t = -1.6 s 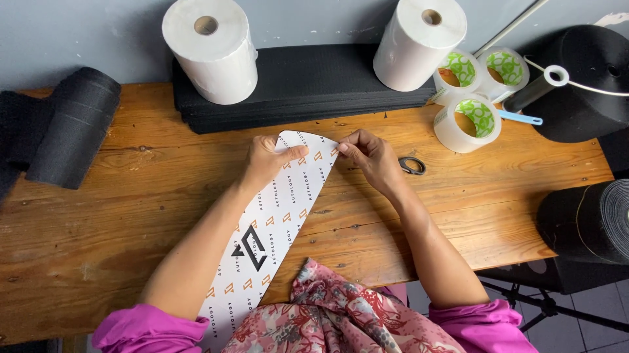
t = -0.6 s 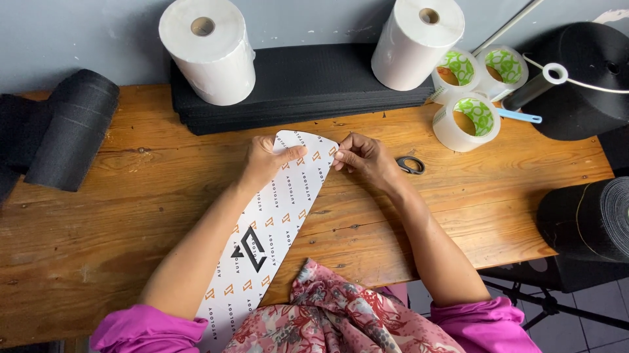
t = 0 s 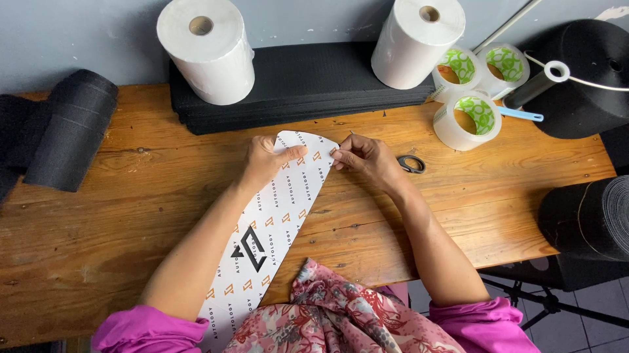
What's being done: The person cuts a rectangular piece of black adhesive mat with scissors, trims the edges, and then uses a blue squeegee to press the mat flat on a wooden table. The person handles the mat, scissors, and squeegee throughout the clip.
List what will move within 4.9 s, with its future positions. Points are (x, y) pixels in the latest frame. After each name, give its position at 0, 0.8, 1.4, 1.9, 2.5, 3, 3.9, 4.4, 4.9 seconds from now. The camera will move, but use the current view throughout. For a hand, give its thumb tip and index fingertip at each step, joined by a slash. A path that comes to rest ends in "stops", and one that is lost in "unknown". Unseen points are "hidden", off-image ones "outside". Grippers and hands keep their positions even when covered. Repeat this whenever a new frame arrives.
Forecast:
left hand: (301, 150)/(289, 160) (308, 153)/(285, 166) (315, 151)/(296, 161) (307, 153)/(290, 162) (311, 149)/(295, 160) (303, 152)/(288, 163) stops
right hand: (331, 154)/(334, 157) (335, 152)/(335, 153) (318, 149)/(316, 136) (291, 141)/(287, 133) (317, 136)/(317, 125) (335, 153)/(338, 156) (333, 157)/(335, 161) stops

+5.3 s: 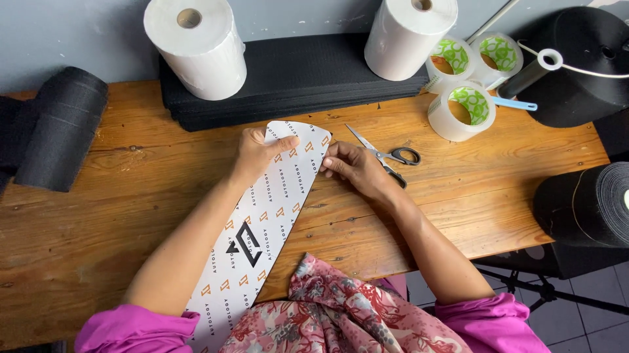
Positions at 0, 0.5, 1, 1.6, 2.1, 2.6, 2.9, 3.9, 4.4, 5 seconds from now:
black-handled scissors: (384, 158) (384, 158) (384, 158) (384, 158) (384, 158) (384, 158) (384, 158) (384, 158) (377, 155) (359, 149)
left hand: (300, 141)/(288, 151) (308, 128)/(295, 134) (301, 128)/(291, 130) (304, 130)/(292, 134) (306, 133)/(294, 138) (309, 134)/(295, 141) (311, 137)/(297, 143) stops
right hand: (322, 162)/(323, 163) (300, 204)/(303, 197) (302, 198)/(306, 202) (301, 197)/(304, 207) (300, 197)/(305, 210) (307, 186)/(309, 202) (332, 148)/(326, 159) (364, 141)/(359, 139) (403, 184)/(409, 167) (370, 178)/(363, 176)

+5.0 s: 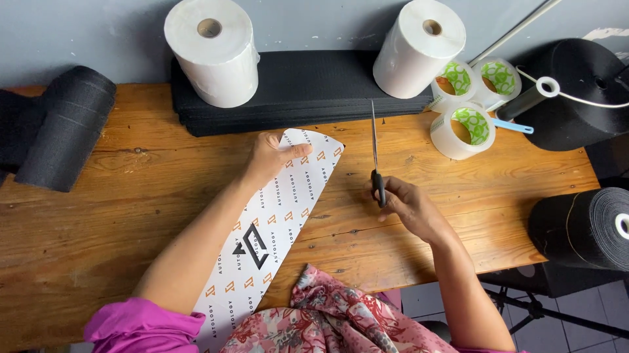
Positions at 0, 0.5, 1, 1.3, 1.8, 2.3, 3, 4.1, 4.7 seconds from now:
black-handled scissors: (376, 167) (354, 183) (350, 175) (348, 173) (346, 172) (349, 172) (350, 171) stops
right hand: (374, 191)/(367, 189) (348, 204)/(354, 213) (346, 197)/(351, 206) (340, 200)/(350, 201) (337, 200)/(354, 197) (342, 196)/(353, 200) (347, 196)/(355, 199) (344, 198)/(359, 198) (350, 202)/(365, 203)

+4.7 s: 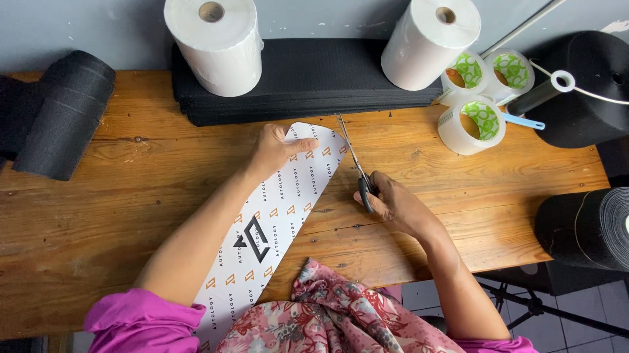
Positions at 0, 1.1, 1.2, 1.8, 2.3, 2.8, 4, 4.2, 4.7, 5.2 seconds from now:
black-handled scissors: (359, 169) (374, 170) (377, 170) (366, 162) (370, 189) stops
left hand: (317, 144)/(307, 149) (317, 146)/(306, 153) (315, 148)/(306, 154) (301, 146)/(298, 144) (309, 147)/(303, 147) (311, 147)/(305, 147) (316, 146)/(308, 150) stops
right hand: (354, 197)/(369, 199) (374, 189)/(383, 201) (373, 188)/(384, 197) (373, 181)/(392, 164) (347, 144)/(347, 137) (343, 150)/(348, 141) (345, 150)/(349, 144) (347, 151)/(351, 144) (334, 142)/(331, 140) (330, 145)/(327, 143)

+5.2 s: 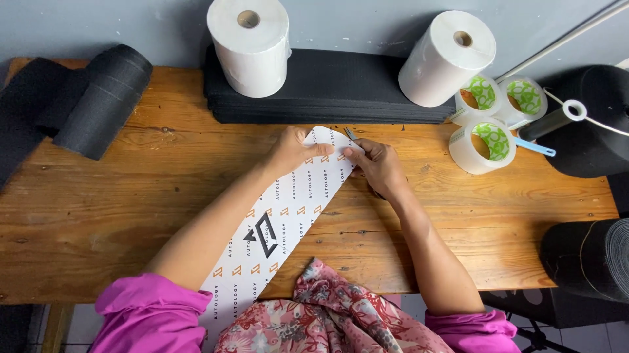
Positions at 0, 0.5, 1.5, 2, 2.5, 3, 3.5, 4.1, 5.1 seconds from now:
black mat with white printed backing: (267, 233) (299, 188) (310, 166) (311, 166) (311, 165) (312, 163) (311, 162) (301, 162) (297, 163)
left hand: (336, 150)/(315, 156) (280, 203)/(277, 177) (202, 163)/(200, 146) (197, 153)/(198, 147) (195, 149)/(198, 147) (195, 147)/(197, 145) (192, 147)/(193, 137) (179, 143)/(181, 135) (176, 139)/(176, 132)
right hand: (345, 150)/(342, 147) (411, 124)/(408, 124) (421, 162)/(419, 157) (419, 168)/(422, 170) (419, 168)/(422, 170) (420, 167)/(422, 168) (418, 164)/(420, 166) (418, 164)/(418, 172) (412, 172)/(412, 170)

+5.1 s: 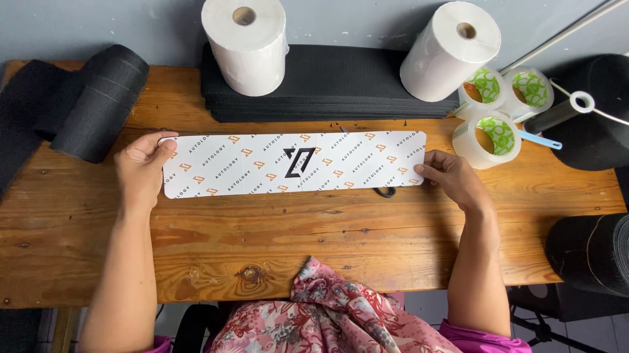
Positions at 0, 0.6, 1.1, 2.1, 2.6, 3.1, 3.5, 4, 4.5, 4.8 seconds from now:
black mat with white printed backing: (297, 163) (302, 162) (303, 163) (315, 164) (311, 166) (375, 159) (427, 153) (418, 154) (280, 134) (280, 134)
plain black mat strip: hidden hidden (303, 190) (320, 193) (311, 184) (302, 150) (295, 145) (285, 151) (290, 165) (299, 166)
left hand: (174, 141)/(174, 133) (178, 142)/(176, 132) (184, 149)/(178, 130) (180, 172)/(190, 150) (166, 149)/(168, 151) (182, 148)/(174, 143) (179, 150)/(173, 143) (174, 149)/(171, 141) (178, 190)/(147, 148) (319, 188)/(322, 135)
right hand: (414, 169)/(414, 167) (418, 169)/(420, 170) (422, 162)/(420, 159) (445, 153)/(431, 143) (441, 166)/(438, 153) (418, 147)/(429, 134) (412, 145)/(433, 125) (408, 151)/(402, 139) (389, 171)/(392, 139) (376, 183)/(389, 145)

